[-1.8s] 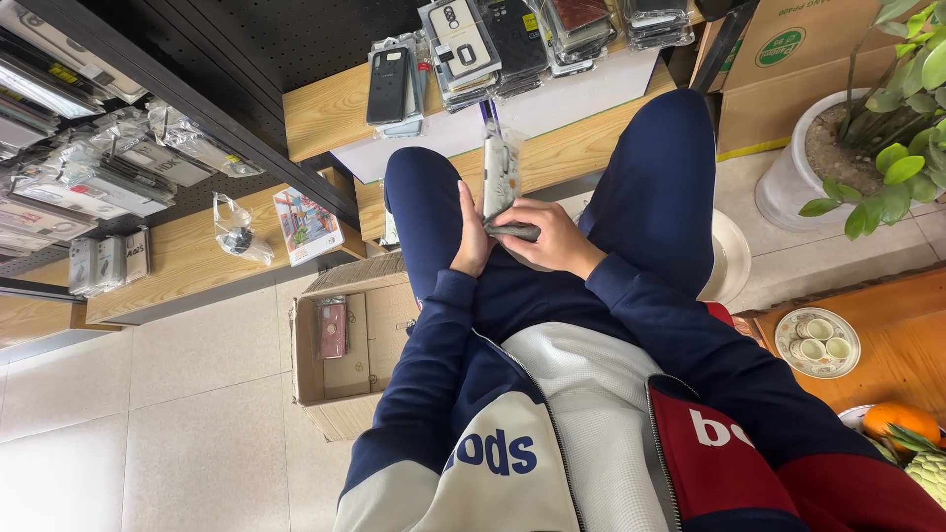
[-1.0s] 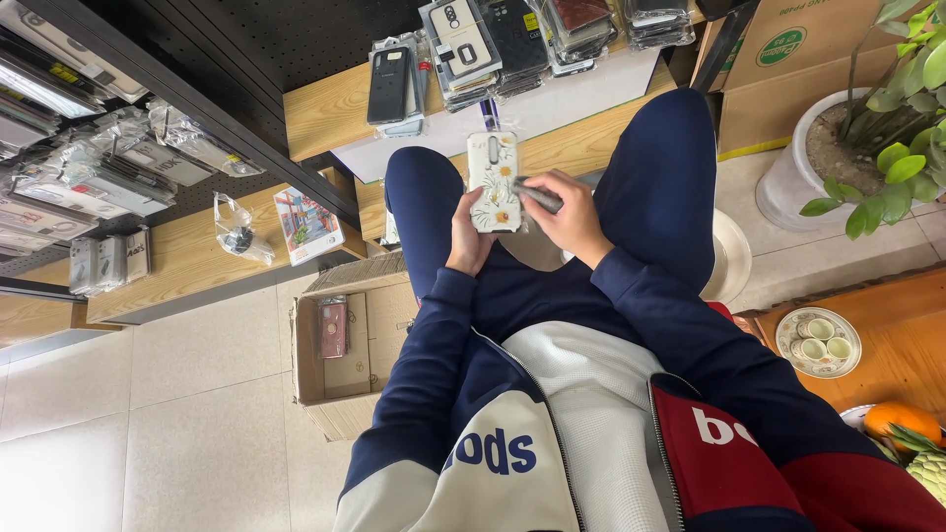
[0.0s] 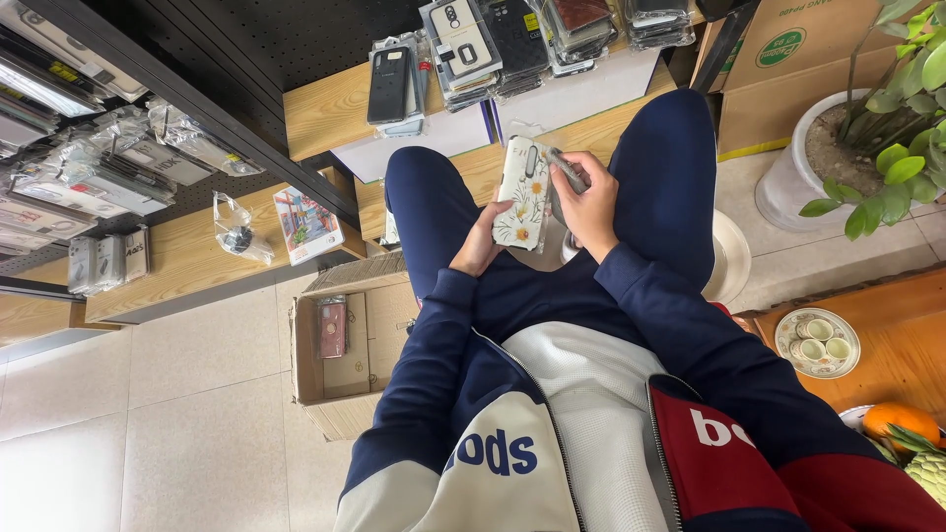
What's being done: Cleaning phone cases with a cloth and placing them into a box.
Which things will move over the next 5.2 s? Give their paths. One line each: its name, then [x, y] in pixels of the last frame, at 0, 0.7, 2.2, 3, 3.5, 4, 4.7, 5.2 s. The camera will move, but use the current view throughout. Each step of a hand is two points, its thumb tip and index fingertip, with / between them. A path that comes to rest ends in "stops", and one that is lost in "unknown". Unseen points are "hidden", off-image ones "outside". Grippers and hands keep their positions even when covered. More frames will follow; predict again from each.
white daisy-print phone case in plastic sleeve: [523, 194] [530, 207] [516, 195] [502, 184] [502, 181] [489, 177] [510, 186] [511, 188]
dark grey cleaning cloth: [568, 171] [563, 173] [544, 192] [530, 206] [538, 198] [536, 202] [552, 183] [555, 180]
left hand: [513, 202]/[511, 182] [510, 189]/[531, 193] [492, 173]/[525, 176] [488, 170]/[502, 171] [497, 171]/[497, 169] [476, 174]/[473, 163] [493, 182]/[506, 179] [491, 183]/[508, 182]
right hand: [556, 165]/[560, 158] [549, 166]/[553, 159] [528, 190]/[526, 179] [516, 206]/[508, 197] [524, 199]/[521, 186] [520, 204]/[518, 193] [538, 180]/[541, 171] [542, 177]/[545, 169]

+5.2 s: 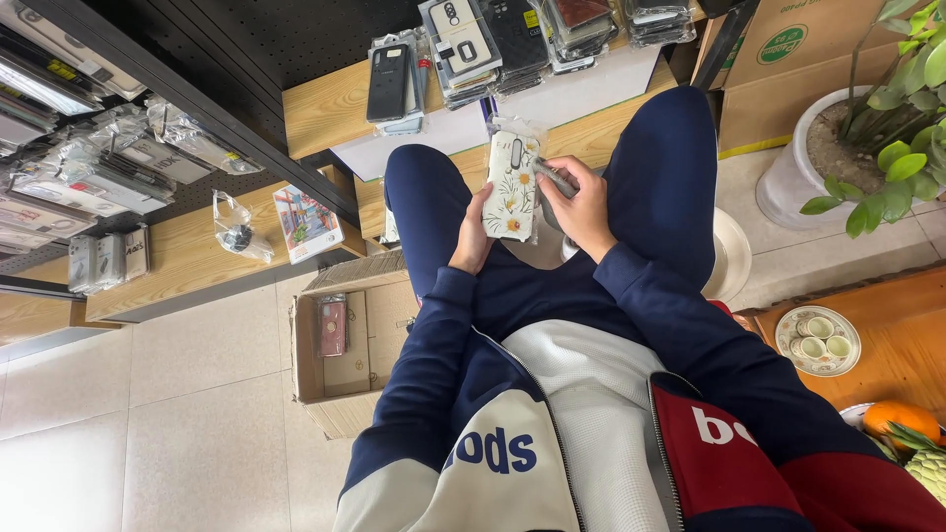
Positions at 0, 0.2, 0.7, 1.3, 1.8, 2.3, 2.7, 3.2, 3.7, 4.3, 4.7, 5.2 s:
white daisy-print phone case in plastic sleeve: [511, 186] [506, 184] [502, 183] [502, 183] [497, 181] [506, 182] [471, 175] [469, 173] [359, 183] [383, 249] [386, 228] [401, 215]
dark grey cleaning cloth: [556, 179] [549, 184] [551, 183] [549, 185] [543, 190] [547, 185] [528, 207] [514, 227] [527, 204] [529, 212] [525, 215] [519, 214]
left hand: [491, 181]/[509, 180] [486, 178]/[506, 179] [479, 177]/[503, 177] [479, 175]/[504, 176] [476, 176]/[499, 175] [486, 177]/[507, 177] [454, 168]/[476, 160] [452, 168]/[470, 161] [362, 188]/[351, 179] [388, 251]/[376, 250] [385, 229]/[383, 239] [397, 226]/[386, 234]
right hand: [542, 176]/[545, 167] [532, 182]/[535, 171] [532, 180]/[536, 170] [530, 183]/[533, 172] [526, 191]/[528, 180] [532, 185]/[534, 174] [515, 210]/[513, 200] [500, 229]/[494, 223] [514, 201]/[516, 190] [517, 193]/[524, 187] [515, 199]/[524, 195] [511, 200]/[517, 198]

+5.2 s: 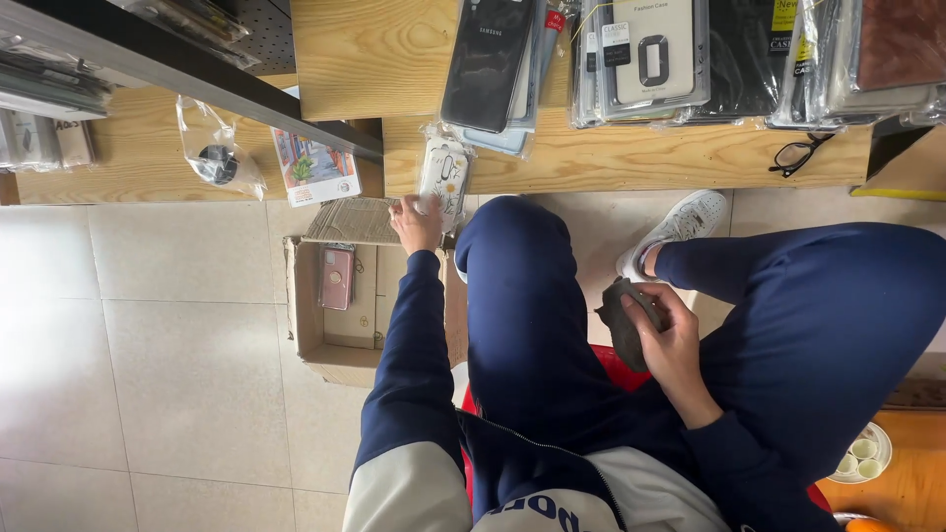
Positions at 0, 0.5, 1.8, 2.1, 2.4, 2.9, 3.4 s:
white daisy-print phone case in plastic sleeve: [442, 180] [451, 180] [437, 162] [445, 163] [407, 196] [377, 298] [372, 277]
stack of white phone cases in plastic sleeves: [445, 155] [445, 155] [427, 159] [438, 161] [396, 195] [369, 297] [366, 277]
left hand: [436, 198]/[418, 201] [466, 197]/[428, 193] [450, 187]/[422, 172] [453, 186]/[425, 164] [422, 213]/[388, 205] [388, 309]/[361, 306] [377, 285]/[356, 285]

